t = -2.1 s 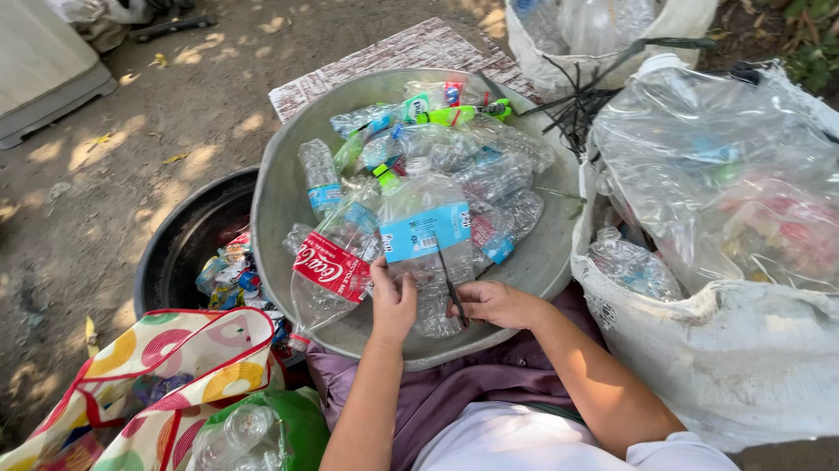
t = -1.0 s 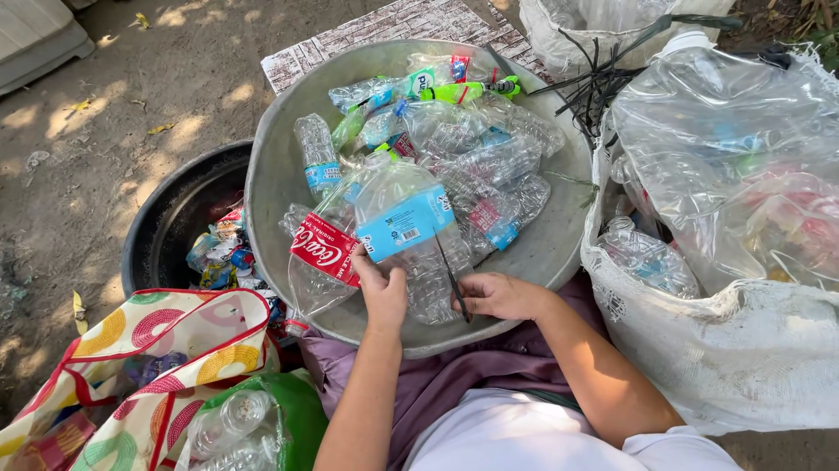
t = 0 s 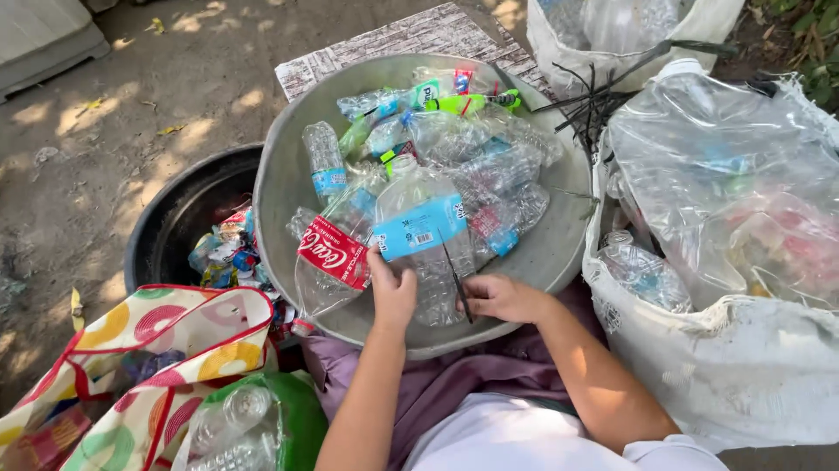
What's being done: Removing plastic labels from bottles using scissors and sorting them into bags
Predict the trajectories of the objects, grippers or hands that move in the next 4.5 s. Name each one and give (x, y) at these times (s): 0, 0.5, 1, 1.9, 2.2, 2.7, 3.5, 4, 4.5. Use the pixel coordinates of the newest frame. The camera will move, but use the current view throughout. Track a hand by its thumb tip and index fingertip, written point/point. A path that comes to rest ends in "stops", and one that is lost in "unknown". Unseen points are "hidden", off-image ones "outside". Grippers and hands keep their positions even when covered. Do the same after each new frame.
left hand: (408, 274)/(388, 242) (409, 273)/(394, 243) (408, 272)/(393, 242) (406, 272)/(391, 243) (407, 258)/(387, 242) stops

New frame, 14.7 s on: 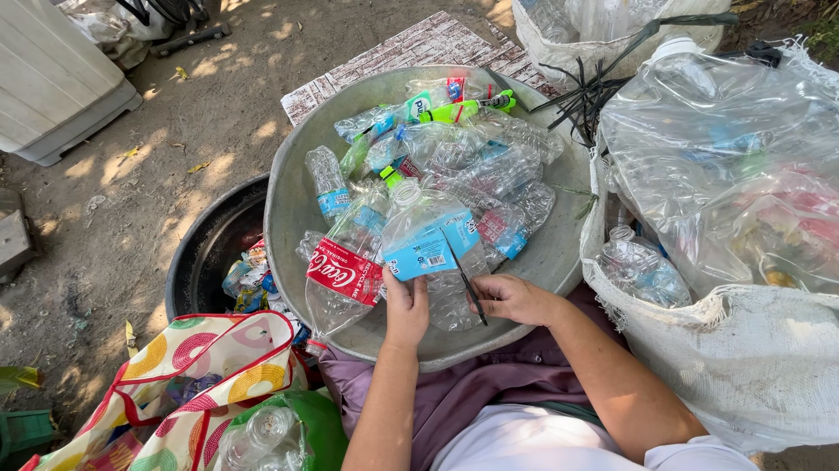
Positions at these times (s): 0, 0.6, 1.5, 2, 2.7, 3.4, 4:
right hand: (467, 306)/(488, 311) (467, 303)/(490, 311) (470, 304)/(486, 310) (473, 304)/(489, 309) (470, 310)/(480, 314) (470, 314)/(472, 318) (466, 306)/(484, 312)

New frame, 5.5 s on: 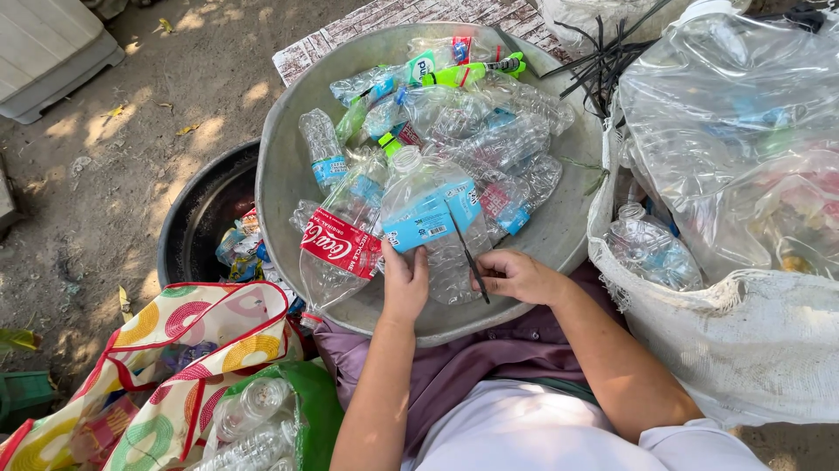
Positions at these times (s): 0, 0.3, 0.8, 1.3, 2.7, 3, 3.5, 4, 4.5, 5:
black scissors: (468, 255) (469, 257) (469, 257) (470, 261) (473, 261) (474, 258) (468, 261) (470, 258) (476, 256) (485, 253)
right hand: (468, 286)/(492, 290) (469, 286)/(490, 290) (473, 285)/(496, 293) (473, 292)/(484, 297) (478, 288)/(481, 296) (481, 284)/(483, 295) (477, 290)/(481, 297) (478, 288)/(484, 296) (481, 292)/(480, 285) (484, 280)/(476, 278)

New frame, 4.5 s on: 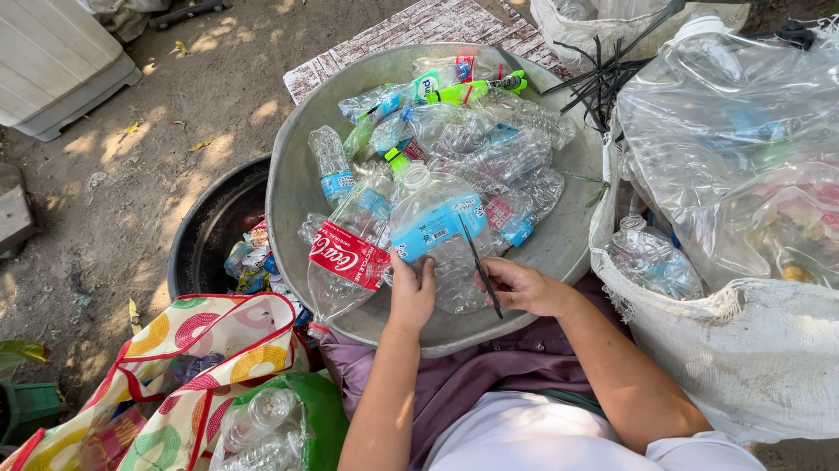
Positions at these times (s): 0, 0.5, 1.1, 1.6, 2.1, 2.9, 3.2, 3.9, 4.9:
black scissors: (478, 267) (487, 263) (486, 258) (483, 261) (482, 265) (503, 248) (503, 243) (503, 236) (490, 239)
large clear crushed plastic bottle: (443, 238) (440, 237) (442, 234) (441, 233) (441, 233) (444, 221) (450, 207) (456, 206) (443, 202)
light blue bottle label with barcode: (438, 229) (433, 225) (431, 229) (433, 239) (433, 239) (404, 252) (407, 253) (418, 260) (435, 260)
left hand: (442, 261)/(410, 239) (435, 260)/(418, 243) (417, 258)/(415, 240) (415, 255)/(428, 259) (418, 259)/(432, 258) (421, 260)/(436, 268) (425, 263)/(442, 271) (446, 274)/(456, 290) (444, 279)/(446, 301)
right hand: (484, 302)/(482, 295) (486, 290)/(478, 288) (485, 291)/(471, 283) (483, 293)/(470, 286) (483, 298)/(470, 294) (502, 285)/(469, 246) (498, 278)/(474, 238) (495, 266)/(475, 231) (478, 266)/(469, 227)

